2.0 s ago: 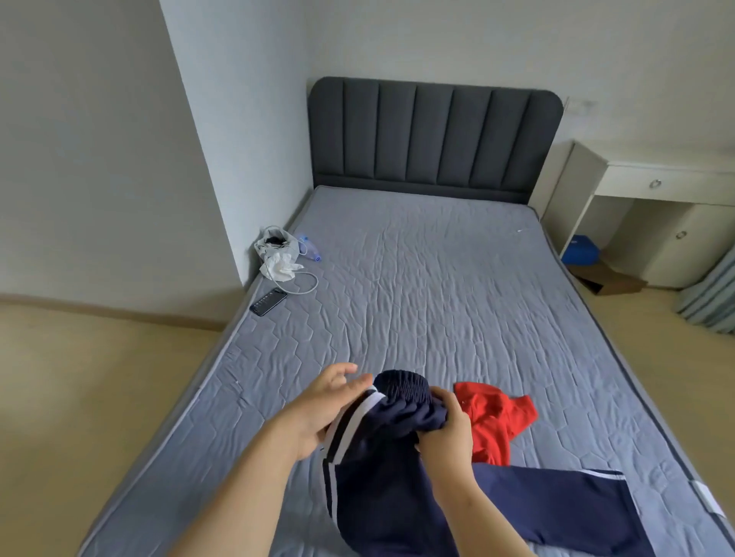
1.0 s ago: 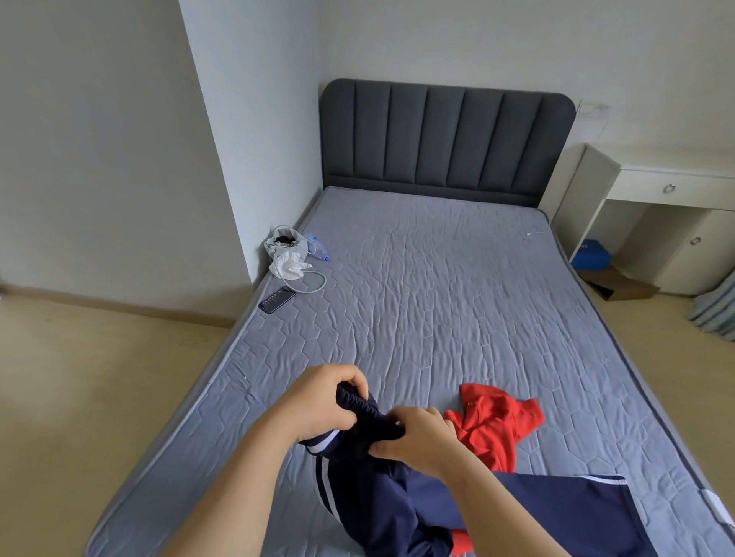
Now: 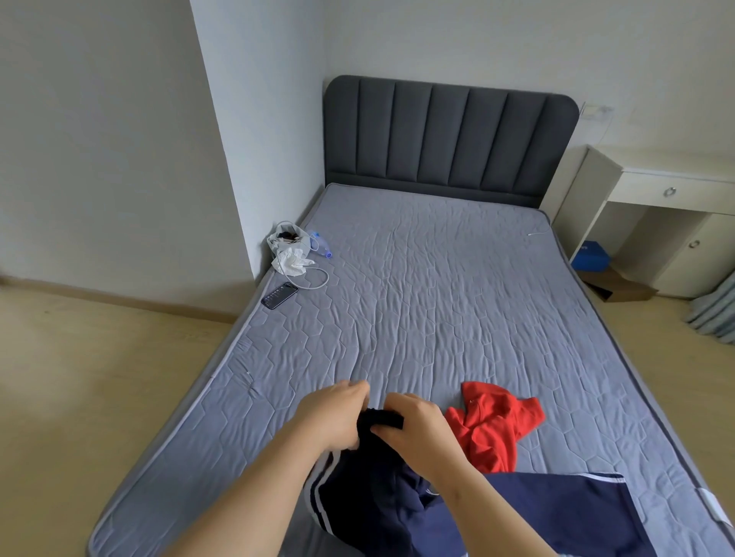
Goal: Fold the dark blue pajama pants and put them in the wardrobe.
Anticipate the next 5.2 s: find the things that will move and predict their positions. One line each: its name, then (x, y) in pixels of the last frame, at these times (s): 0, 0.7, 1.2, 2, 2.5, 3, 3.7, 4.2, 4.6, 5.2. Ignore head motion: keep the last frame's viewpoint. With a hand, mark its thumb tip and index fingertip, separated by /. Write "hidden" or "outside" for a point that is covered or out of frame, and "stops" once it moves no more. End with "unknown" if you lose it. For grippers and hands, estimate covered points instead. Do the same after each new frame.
dark blue pajama pants with white stripes: (396, 500) (391, 490) (382, 455) (370, 163) (339, 198) (331, 227) (357, 238) (351, 223) (355, 242) (345, 228)
left hand: (350, 426)/(361, 406) (326, 404)/(347, 400) (351, 358)/(347, 358) outside outside (262, 47)/(260, 54) (311, 93)/(288, 111) (370, 59)/(345, 75) (398, 156)/(406, 3) (314, 113)/(344, 31)
right hand: (372, 420)/(387, 417) (377, 410)/(405, 413) (406, 387)/(410, 382) outside outside (401, 70)/(397, 59) (387, 117)/(393, 123) (389, 96)/(377, 96) (405, 73)/(388, 67) (369, 127)/(388, 110)

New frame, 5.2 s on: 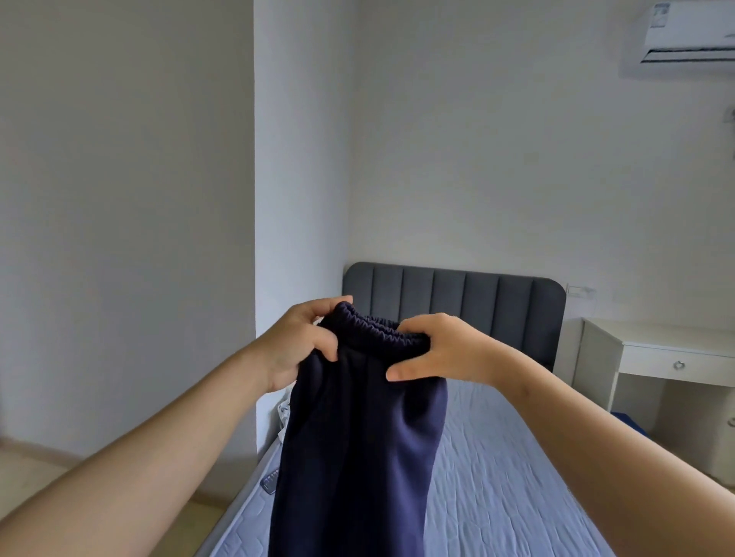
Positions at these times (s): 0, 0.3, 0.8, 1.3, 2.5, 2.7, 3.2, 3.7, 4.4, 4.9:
dark blue pajama pants with white stripes: (358, 454) (380, 465) (359, 464) (370, 478) (355, 356) (359, 418) outside outside outside outside
left hand: (340, 358)/(364, 309) (369, 337)/(375, 352) (362, 323)/(367, 324) (344, 405)/(357, 384) (317, 264)/(316, 243) (310, 327)/(312, 314) outside outside outside outside
right hand: (380, 373)/(393, 360) (383, 357)/(415, 355) (397, 361)/(413, 349) (406, 360)/(397, 352) (426, 267)/(417, 262) (428, 331)/(420, 327) outside outside outside outside

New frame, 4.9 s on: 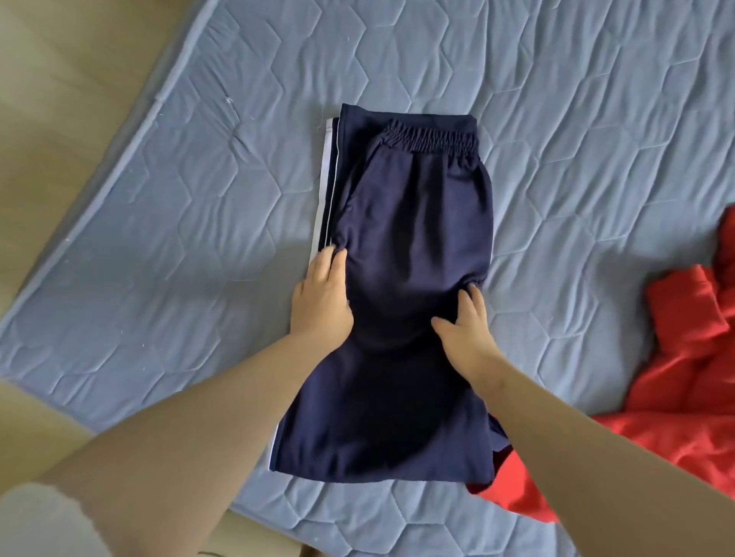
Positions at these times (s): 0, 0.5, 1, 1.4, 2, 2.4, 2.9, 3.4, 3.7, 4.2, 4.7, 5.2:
dark blue pajama pants with white stripes: (396, 299) (395, 293) (398, 284) (388, 362) (389, 508) (387, 388) (387, 368) (389, 371) (390, 365) (386, 435) hidden hidden
red top: (689, 402) (689, 402) (689, 402) (689, 402) (689, 402) (689, 402) (705, 401) (725, 394) stops
left hand: (341, 292)/(337, 240) (357, 434)/(363, 394) (303, 482)/(345, 429) (327, 529)/(348, 499) (306, 525)/(290, 512) (354, 359)/(334, 264) (349, 409)/(334, 350) (346, 386)/(292, 321) (353, 355)/(302, 323) (330, 417)/(341, 426) unknown
right hand: (434, 315)/(453, 281) (399, 440)/(412, 421) (433, 503)/(411, 440) (430, 531)/(411, 497) outside/(453, 533) (480, 403)/(518, 332) (502, 477)/(498, 464) (440, 372)/(474, 365) (448, 365)/(467, 363) (451, 423)/(444, 422) unknown

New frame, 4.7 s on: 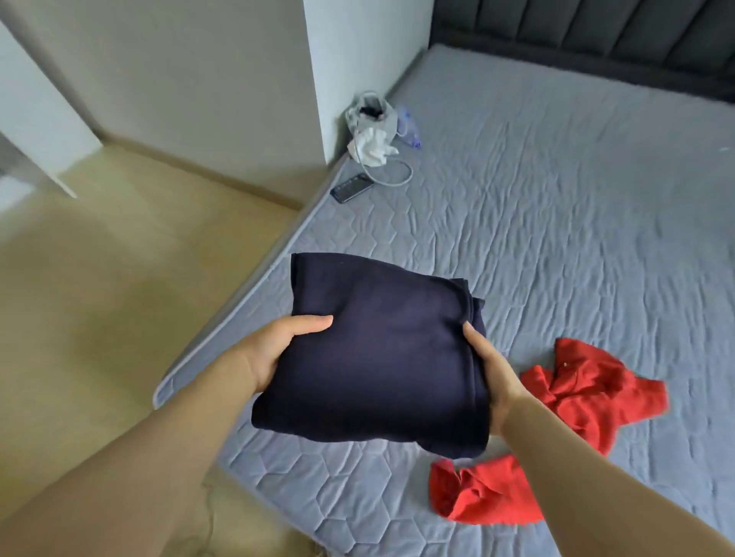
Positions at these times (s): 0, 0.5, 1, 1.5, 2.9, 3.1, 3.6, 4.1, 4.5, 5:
dark blue pajama pants with white stripes: (377, 354) (390, 268) outside outside outside outside outside outside outside outside
left hand: (333, 325)/(343, 332) (289, 190)/(311, 227) unknown
right hand: (456, 321)/(429, 336) (612, 139)/(552, 171) outside outside outside outside outside outside outside outside

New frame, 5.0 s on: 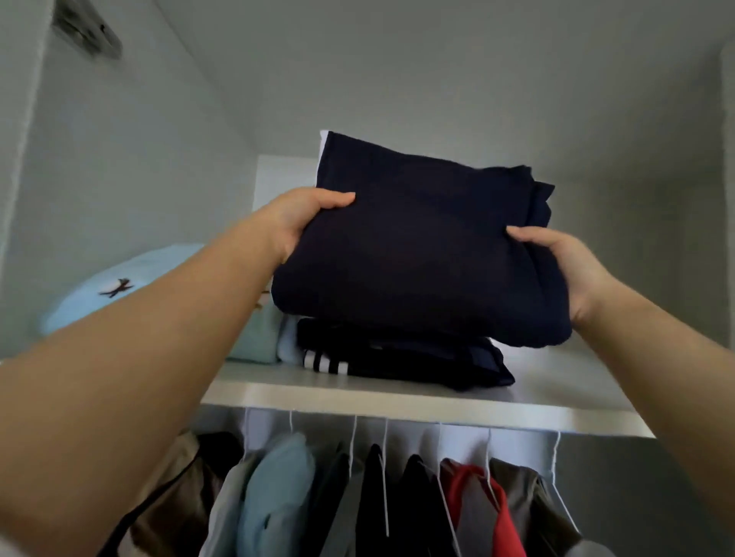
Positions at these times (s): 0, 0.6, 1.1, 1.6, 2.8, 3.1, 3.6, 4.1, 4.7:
dark blue pajama pants with white stripes: (423, 247) (397, 296) (393, 304) (401, 314) (406, 311) (391, 306) (391, 306) hidden hidden
left hand: (355, 206)/(363, 216) (341, 266)/(340, 237) (357, 232)/(350, 227) (368, 303)/(370, 297) (399, 324)/(403, 289) (417, 385)/(412, 336) outside unknown
right hand: (499, 232)/(485, 241) (451, 279)/(451, 285) (481, 233)/(475, 220) (432, 305)/(424, 315) (452, 336)/(437, 310) (471, 361)/(454, 359) outside unknown

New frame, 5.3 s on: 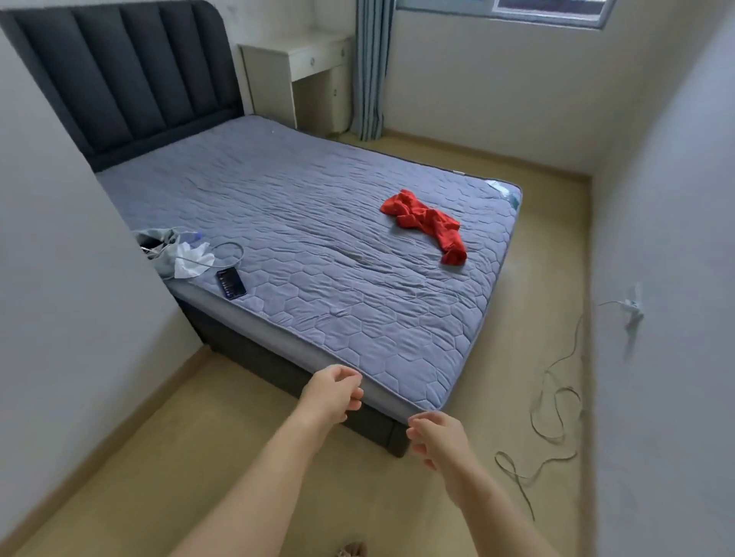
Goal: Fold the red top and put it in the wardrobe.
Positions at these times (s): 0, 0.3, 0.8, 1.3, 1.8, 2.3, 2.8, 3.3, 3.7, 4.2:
red top: (430, 222) (430, 222) (430, 222) (430, 222) (430, 222) (430, 222) (427, 218) (425, 225) (428, 220) (445, 230)
left hand: (356, 371)/(363, 375) (426, 318)/(430, 323) (550, 266)/(555, 267) (548, 221)/(553, 221) (493, 179)/(497, 177) (462, 191)/(467, 187) (457, 226)/(460, 225) (460, 235)/(461, 241) (459, 221)/(461, 227) (471, 223)/(472, 219)
right hand: (413, 425)/(405, 424) (464, 366)/(458, 362) (583, 296)/(578, 292) (580, 243)/(578, 240) (518, 184)/(516, 184) (489, 183)/(489, 181) (473, 220)/(473, 219) (455, 228)/(457, 228) (459, 212)/(456, 216) (497, 214)/(494, 215)

